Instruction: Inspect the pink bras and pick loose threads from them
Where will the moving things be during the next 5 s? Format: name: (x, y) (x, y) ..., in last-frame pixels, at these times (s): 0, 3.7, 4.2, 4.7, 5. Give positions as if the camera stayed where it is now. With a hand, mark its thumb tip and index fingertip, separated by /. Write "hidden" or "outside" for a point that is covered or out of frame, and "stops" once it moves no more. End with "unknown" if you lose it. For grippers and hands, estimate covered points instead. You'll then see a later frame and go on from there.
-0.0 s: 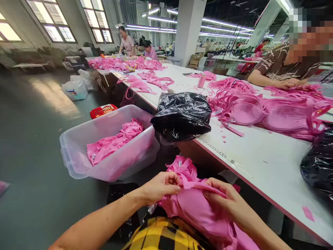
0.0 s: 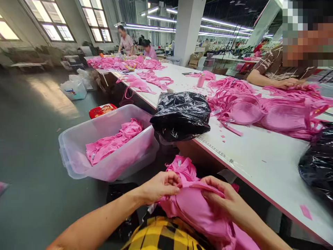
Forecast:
pink bra: (200, 208) (177, 158) (199, 218) stops
pink oval foam pad: hidden hidden hidden (199, 126) (208, 142)
small black plastic bag: (181, 116) hidden (170, 110) (177, 114) (183, 116)
right hand: (202, 191)/(202, 193) (220, 156)/(219, 135) (190, 113)/(187, 106) unknown

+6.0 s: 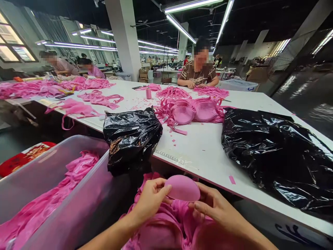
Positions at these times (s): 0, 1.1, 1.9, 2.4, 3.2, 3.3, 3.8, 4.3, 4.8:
pink bra: (180, 231) (180, 231) (180, 231) (180, 231) (180, 231) (180, 231) (187, 223) (176, 213) (170, 227)
pink oval foam pad: (182, 188) (209, 203) (215, 230) (223, 229) (255, 245) (259, 248) hidden hidden hidden
left hand: (176, 187)/(177, 188) (206, 210)/(201, 194) (214, 232)/(216, 228) (214, 223)/(224, 227) (248, 241)/(251, 246) (246, 243)/(250, 246) outside outside (230, 233)/(223, 230)
right hand: (193, 201)/(182, 187) (214, 210)/(206, 186) (216, 217)/(214, 224) (224, 234)/(216, 226) (252, 241)/(243, 240) (265, 249)/(253, 249) outside outside outside/(233, 249)

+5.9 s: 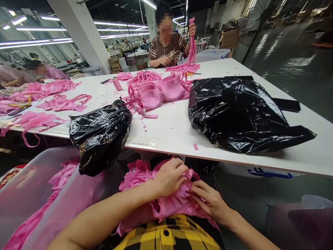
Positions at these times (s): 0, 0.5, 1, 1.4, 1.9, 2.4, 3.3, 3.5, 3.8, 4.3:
pink bra: (169, 203) (168, 207) (167, 206) (167, 208) (166, 210) (165, 210) (175, 207) (175, 206) (180, 208) (183, 212)
left hand: (186, 177)/(186, 176) (184, 190)/(183, 189) (183, 185)/(182, 187) (186, 189)/(185, 190) (184, 189)/(184, 191) (181, 187)/(184, 191) (172, 191)/(172, 192) (170, 188)/(170, 194) (171, 190)/(174, 195) (170, 201)/(172, 199)
right hand: (194, 194)/(188, 191) (195, 193)/(188, 192) (187, 189)/(187, 190) (193, 193)/(188, 192) (188, 191)/(189, 196) (186, 191)/(185, 201) (192, 215)/(194, 216) (189, 208)/(194, 212) (186, 216)/(185, 214) (189, 219)/(175, 206)

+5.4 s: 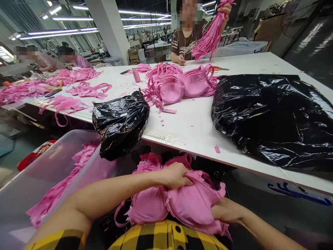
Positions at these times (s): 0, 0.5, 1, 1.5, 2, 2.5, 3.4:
pink bra: (180, 203) (177, 202) (190, 212) (186, 208) (183, 210) (189, 202) (184, 202)
left hand: (194, 185)/(188, 188) (197, 182)/(196, 187) (201, 194)/(209, 197) (191, 203)/(196, 190) (197, 207)/(191, 197) (188, 205)/(191, 193) (196, 190)/(201, 187)
right hand: (203, 211)/(189, 201) (198, 197)/(186, 192) (203, 214)/(188, 197) (213, 217)/(192, 203) (201, 208)/(185, 196) (215, 201)/(199, 195) (200, 190)/(211, 200)

